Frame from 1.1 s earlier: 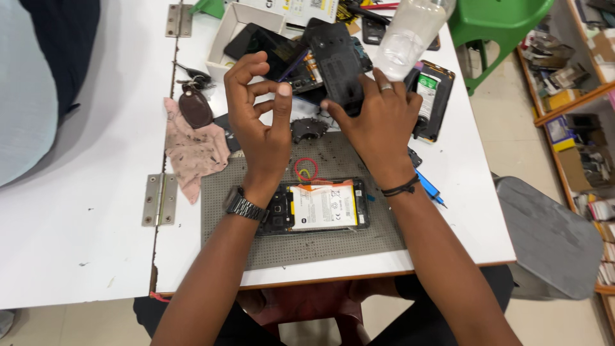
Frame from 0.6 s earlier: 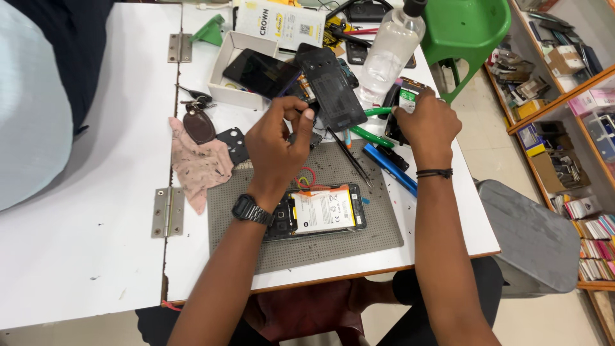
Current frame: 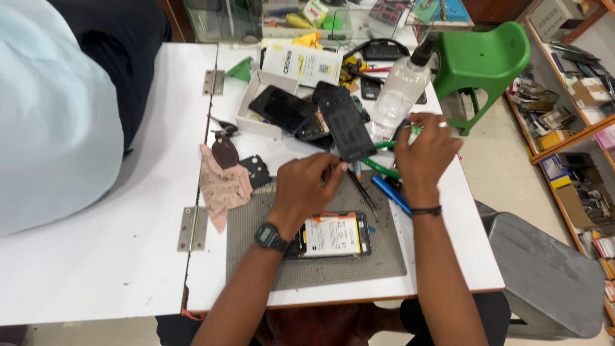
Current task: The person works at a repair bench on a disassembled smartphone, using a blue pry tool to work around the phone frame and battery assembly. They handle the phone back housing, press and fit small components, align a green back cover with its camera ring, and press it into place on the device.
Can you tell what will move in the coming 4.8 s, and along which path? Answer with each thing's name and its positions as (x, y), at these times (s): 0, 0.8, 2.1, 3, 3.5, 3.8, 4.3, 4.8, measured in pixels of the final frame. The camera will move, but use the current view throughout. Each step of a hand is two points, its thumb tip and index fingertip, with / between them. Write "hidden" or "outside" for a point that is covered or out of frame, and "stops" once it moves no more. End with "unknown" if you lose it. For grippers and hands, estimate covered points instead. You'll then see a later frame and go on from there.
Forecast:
white and yellow Crown box: (302, 65) (302, 65) (302, 65) (324, 58) (318, 8) (330, 42) (337, 39) (337, 39)
left hand: (344, 165)/(335, 170) (369, 216)/(345, 208) (356, 158)/(330, 151) (334, 70)/(355, 20) (341, 30)/outside (336, 65)/(356, 11) (361, 67)/(362, 17) (260, 243)/(241, 235)
right hand: (407, 128)/(413, 119) (361, 195)/(369, 198) (355, 169)/(358, 154) (361, 166)/(356, 151) (357, 163)/(354, 152) (357, 162)/(350, 151) (350, 166)/(343, 154) (317, 200)/(310, 193)

